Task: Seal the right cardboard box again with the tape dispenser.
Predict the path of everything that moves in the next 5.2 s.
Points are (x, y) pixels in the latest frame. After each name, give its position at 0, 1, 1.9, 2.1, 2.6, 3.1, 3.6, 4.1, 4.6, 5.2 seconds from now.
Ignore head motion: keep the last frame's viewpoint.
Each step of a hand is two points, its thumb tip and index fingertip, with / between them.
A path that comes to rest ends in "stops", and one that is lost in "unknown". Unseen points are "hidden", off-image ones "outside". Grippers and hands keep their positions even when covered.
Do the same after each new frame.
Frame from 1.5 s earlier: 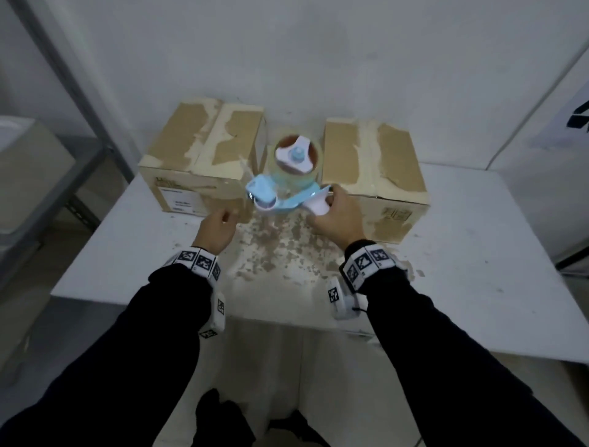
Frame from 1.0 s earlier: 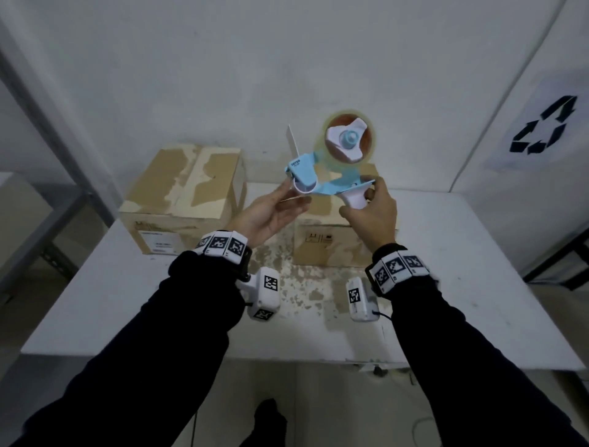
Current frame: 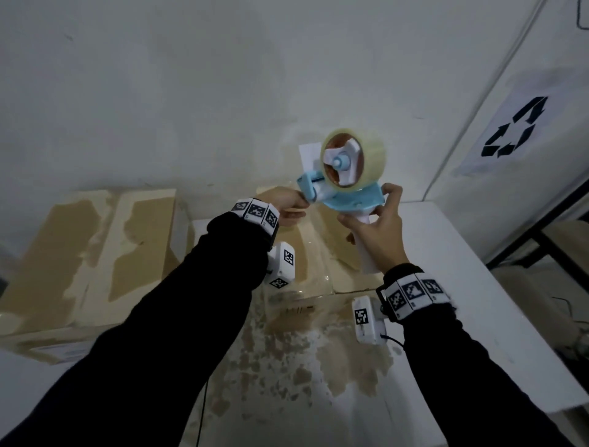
blue and white tape dispenser: (348, 182) (341, 160) (339, 165) (340, 166) (335, 171) (327, 176) (323, 175) (326, 178) (323, 177) (330, 186)
left hand: (307, 204)/(312, 197) (304, 166)/(301, 160) (296, 180)/(300, 176) (297, 181)/(297, 178) (297, 183)/(299, 182) (290, 181)/(297, 180) (298, 211)/(298, 188) (302, 208)/(300, 189) (309, 208)/(305, 183) (304, 204)/(303, 184)
right hand: (343, 215)/(377, 196) (332, 182)/(358, 170) (330, 186)/(355, 178) (331, 188)/(356, 179) (328, 196)/(351, 184) (318, 204)/(328, 207) (316, 193)/(317, 199) (317, 207)/(318, 210) (317, 205)/(318, 209) (324, 225)/(326, 221)

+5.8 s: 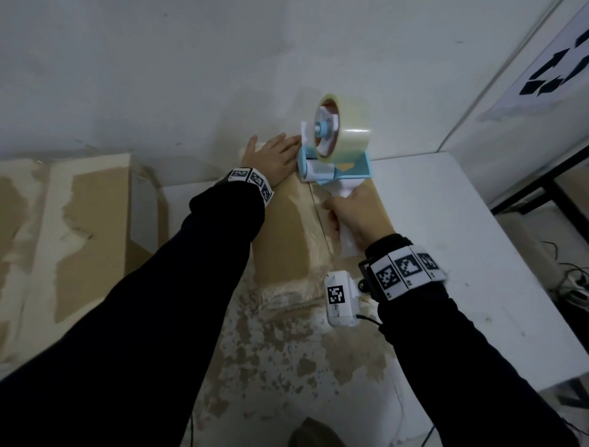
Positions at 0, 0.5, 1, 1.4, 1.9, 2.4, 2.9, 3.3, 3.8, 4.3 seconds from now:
blue and white tape dispenser: (338, 155) (355, 202) (359, 200) (353, 214) (370, 244) (374, 267) (389, 294) (399, 319) (394, 338) (379, 333)
left hand: (296, 160)/(299, 144) (296, 160)/(304, 142) (310, 202)/(316, 187) (306, 211)/(311, 191) (314, 218)/(318, 196) (317, 248)/(320, 228) (339, 287)/(343, 253) (326, 307)/(339, 259) (327, 316)/(342, 267) (322, 316)/(338, 255)
right hand: (329, 205)/(331, 209) (349, 259)/(353, 265) (345, 256)/(355, 262) (346, 270)/(353, 276) (360, 304)/(369, 314) (366, 328)/(374, 338) (378, 363)/(389, 366) (387, 392)/(396, 402) (390, 413)/(389, 414) (399, 394)/(400, 386)

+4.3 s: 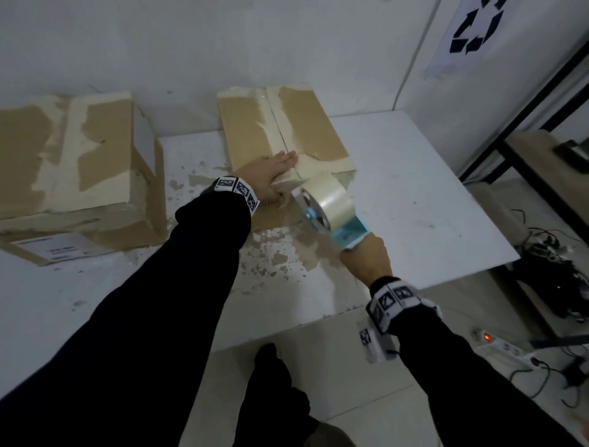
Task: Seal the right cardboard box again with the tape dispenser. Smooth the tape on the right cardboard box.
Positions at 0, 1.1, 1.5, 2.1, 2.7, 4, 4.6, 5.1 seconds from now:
blue and white tape dispenser: (331, 214) (383, 201) (381, 204) (366, 206) stops
left hand: (286, 200)/(296, 154) (284, 196)/(296, 153) (286, 196)/(297, 152) (272, 127)/(273, 115) (270, 123)/(263, 109) (273, 133)/(274, 117) (294, 162)/(286, 136) (297, 173)/(299, 149)
right hand: (345, 251)/(348, 248) (367, 223)/(367, 224) (363, 207)/(386, 223) (294, 90)/(303, 96) (261, 94)/(261, 92) (282, 154)/(282, 137) (297, 182)/(294, 170) (300, 188)/(295, 167)

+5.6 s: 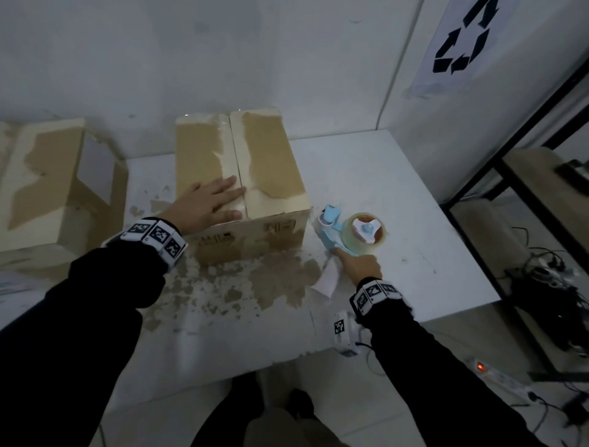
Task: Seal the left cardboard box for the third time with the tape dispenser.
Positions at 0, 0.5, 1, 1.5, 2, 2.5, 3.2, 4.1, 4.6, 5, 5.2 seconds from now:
blue and white tape dispenser: (351, 240) (370, 230) (393, 125) (355, 71) (271, 82) (262, 131) (183, 70) (212, 99) (215, 77) (151, 77) (152, 76)
left hand: (243, 213)/(245, 186) (245, 226)/(241, 198) (297, 157)/(297, 156) (267, 72)/(285, 84) (221, 127)/(226, 120) (221, 166)/(222, 157) (159, 120)/(158, 119) (174, 145)/(178, 148) (179, 125)/(179, 127) (143, 132)/(139, 134) (143, 133)/(141, 133)
right hand: (327, 247)/(354, 261) (347, 245)/(351, 251) (359, 184)/(363, 188) (318, 154)/(326, 158) (273, 153)/(278, 141) (263, 177)/(276, 159) (220, 112)/(218, 99) (239, 140)/(239, 128) (250, 122)/(249, 119) (203, 111)/(199, 104) (204, 105)/(201, 98)

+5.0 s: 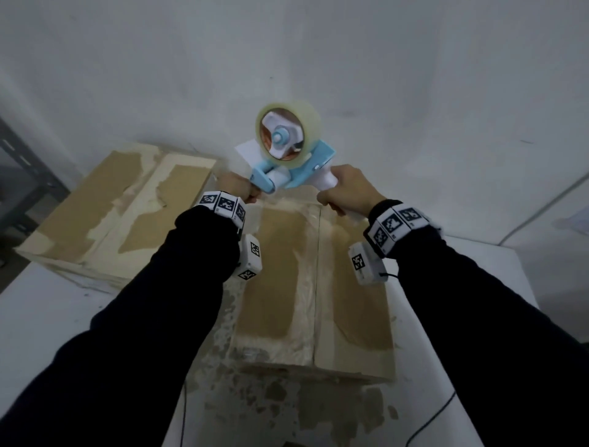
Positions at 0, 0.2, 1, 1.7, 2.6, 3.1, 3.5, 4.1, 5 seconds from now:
blue and white tape dispenser: (287, 155) (288, 152) (315, 156) (303, 162) (303, 164) (305, 171) (341, 180) (359, 183) (423, 194)
left hand: (258, 193)/(253, 192) (258, 193)/(255, 191) (269, 197)/(270, 194) (268, 192)/(260, 186) (268, 200)/(276, 197) (280, 205)/(284, 201) (277, 204)/(284, 192) (317, 216)/(319, 198) (322, 220)/(327, 200)
right hand: (323, 200)/(323, 193) (327, 194)/(327, 187) (351, 192)/(355, 190) (339, 194)/(339, 188) (339, 194)/(341, 189) (342, 199)/(345, 192) (373, 208)/(377, 204) (393, 212)/(397, 207) (445, 228)/(455, 227)

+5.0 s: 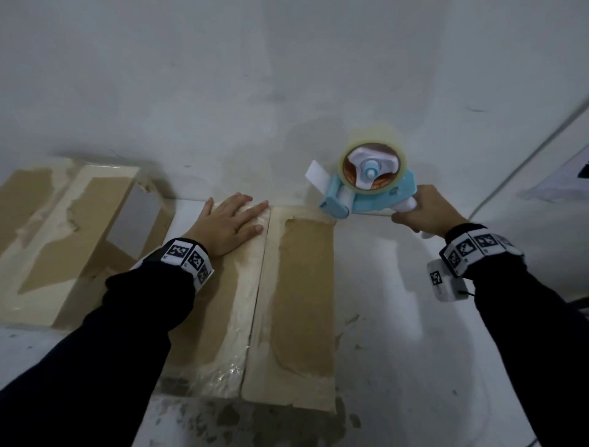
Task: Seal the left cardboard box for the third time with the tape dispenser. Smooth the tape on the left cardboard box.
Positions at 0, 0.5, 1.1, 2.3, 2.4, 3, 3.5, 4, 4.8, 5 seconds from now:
blue and white tape dispenser: (368, 182) (376, 196) (369, 192) (391, 212) (390, 213) (385, 209) (392, 214) (414, 251) (383, 272) (367, 276)
left hand: (260, 224)/(265, 199) (260, 225)/(266, 199) (326, 237)/(313, 206) (332, 241)/(317, 202) (333, 245)/(314, 202) (333, 245)/(314, 203) (333, 244)/(314, 202) (334, 244)/(322, 203) (260, 233)/(252, 200) (244, 232)/(235, 200)
right hand: (395, 218)/(404, 216) (394, 234)/(401, 234) (395, 235)/(396, 232) (417, 241)/(424, 241) (415, 243)/(421, 244) (411, 240)/(418, 241) (405, 257)/(413, 258) (419, 303)/(426, 308) (360, 291)/(387, 303) (368, 249)/(392, 260)

